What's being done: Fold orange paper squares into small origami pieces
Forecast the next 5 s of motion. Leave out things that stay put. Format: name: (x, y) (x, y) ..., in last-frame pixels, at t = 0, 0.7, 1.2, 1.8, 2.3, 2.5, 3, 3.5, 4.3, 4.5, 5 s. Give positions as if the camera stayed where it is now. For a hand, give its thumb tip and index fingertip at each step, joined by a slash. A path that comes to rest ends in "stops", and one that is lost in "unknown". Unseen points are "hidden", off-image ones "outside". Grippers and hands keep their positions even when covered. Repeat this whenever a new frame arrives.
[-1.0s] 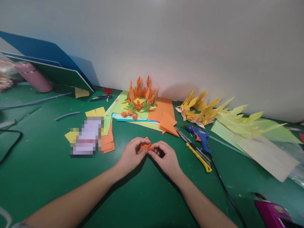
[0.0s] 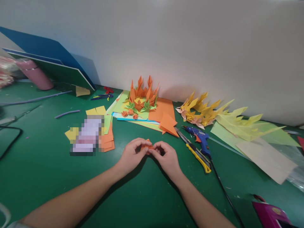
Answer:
left hand: (147, 147)/(152, 146) (148, 147)/(149, 143) (151, 150)/(148, 141) (144, 150)/(151, 144) (147, 147)/(152, 146) (147, 147)/(152, 146) (148, 147)/(150, 146) (150, 146)/(150, 145) (150, 146)/(148, 144) stops
right hand: (150, 149)/(153, 152) (149, 150)/(151, 152) (151, 148)/(151, 152) (148, 151)/(150, 154) (149, 151)/(149, 156) (149, 151)/(148, 156) (150, 148)/(151, 153) (151, 148)/(152, 153) (152, 147)/(154, 144) (149, 150)/(153, 144) (149, 151)/(157, 146)

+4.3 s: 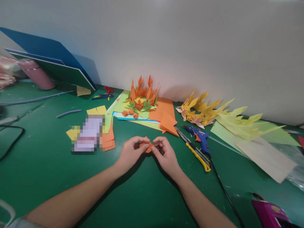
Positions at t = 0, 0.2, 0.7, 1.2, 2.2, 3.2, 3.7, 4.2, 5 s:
small folded orange paper: (149, 148) (149, 145) (150, 147) (149, 149) (147, 141) (148, 147) (148, 150) (148, 150) (150, 148)
right hand: (152, 146)/(154, 143) (149, 149)/(153, 142) (149, 149)/(157, 145) (151, 148)/(156, 144) (152, 149)/(155, 136) (155, 144)/(154, 146) (153, 145)/(154, 148) (153, 145)/(157, 147) (155, 146)/(156, 146)

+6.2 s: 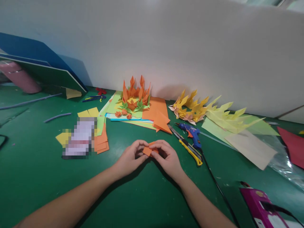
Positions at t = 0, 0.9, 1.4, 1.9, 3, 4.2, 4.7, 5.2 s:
left hand: (149, 156)/(148, 148) (148, 153)/(151, 152) (151, 152)/(147, 149) (153, 154)/(148, 154) (150, 145)/(144, 149) (153, 149)/(149, 154) (154, 154)/(148, 153) (149, 154)/(148, 151)
right hand: (152, 151)/(150, 149) (152, 150)/(151, 154) (152, 149)/(152, 153) (151, 152)/(155, 144) (150, 153)/(148, 152) (154, 152)/(155, 156) (152, 152)/(154, 149) (151, 153)/(153, 151)

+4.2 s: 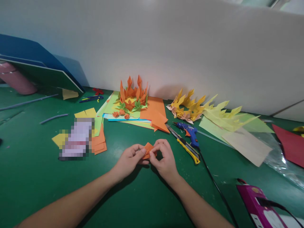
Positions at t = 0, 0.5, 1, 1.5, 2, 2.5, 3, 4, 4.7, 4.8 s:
small folded orange paper: (148, 151) (147, 150) (146, 153) (141, 145) (139, 144) (138, 144) (137, 144) (136, 143) (138, 140) (138, 140)
left hand: (150, 149)/(147, 153) (152, 154)/(146, 153) (147, 154)/(146, 151) (141, 144)/(135, 139) (140, 144)/(133, 140) (138, 143)/(133, 140) (136, 142)/(130, 145) (140, 144)/(134, 143) (139, 140)/(136, 140) (139, 140)/(137, 140)
right hand: (152, 151)/(153, 155) (150, 152)/(152, 149) (149, 153)/(151, 150) (141, 147)/(142, 141) (143, 142)/(139, 141) (143, 142)/(138, 140) (142, 141)/(138, 141) (138, 147)/(136, 142) (139, 147)/(137, 139) (139, 146)/(137, 139)

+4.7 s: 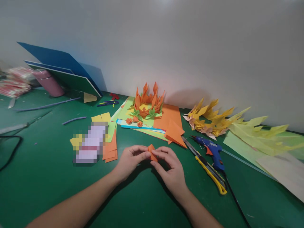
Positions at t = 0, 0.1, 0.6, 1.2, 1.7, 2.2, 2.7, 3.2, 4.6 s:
small folded orange paper: (152, 153) (152, 153) (152, 151) (153, 151) (151, 149) (150, 152) (151, 153) (151, 152) (148, 158)
right hand: (153, 160)/(151, 152) (153, 160)/(151, 151) (153, 161)/(150, 149) (160, 159)/(156, 153) (155, 161)/(146, 153) (159, 159)/(154, 155) (152, 159)/(153, 158) (156, 156)/(154, 156) (155, 158)/(155, 160)

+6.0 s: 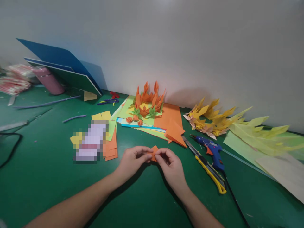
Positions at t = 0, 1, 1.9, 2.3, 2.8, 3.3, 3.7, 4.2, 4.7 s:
small folded orange paper: (154, 153) (153, 154) (152, 156) (152, 157) (152, 155) (149, 157) (151, 156) (154, 162) (155, 160)
left hand: (153, 155)/(153, 152) (152, 154)/(151, 155) (151, 152)/(152, 153) (152, 152)/(152, 153) (150, 151)/(147, 147) (151, 152)/(149, 152) (153, 152)/(151, 151) (156, 160)/(155, 156) (156, 161)/(156, 154)
right hand: (156, 154)/(155, 156) (155, 155)/(154, 156) (153, 160)/(150, 158) (153, 161)/(150, 158) (151, 159)/(151, 155) (152, 158)/(148, 156) (151, 157)/(149, 158) (153, 155)/(153, 160) (154, 155)/(156, 154)

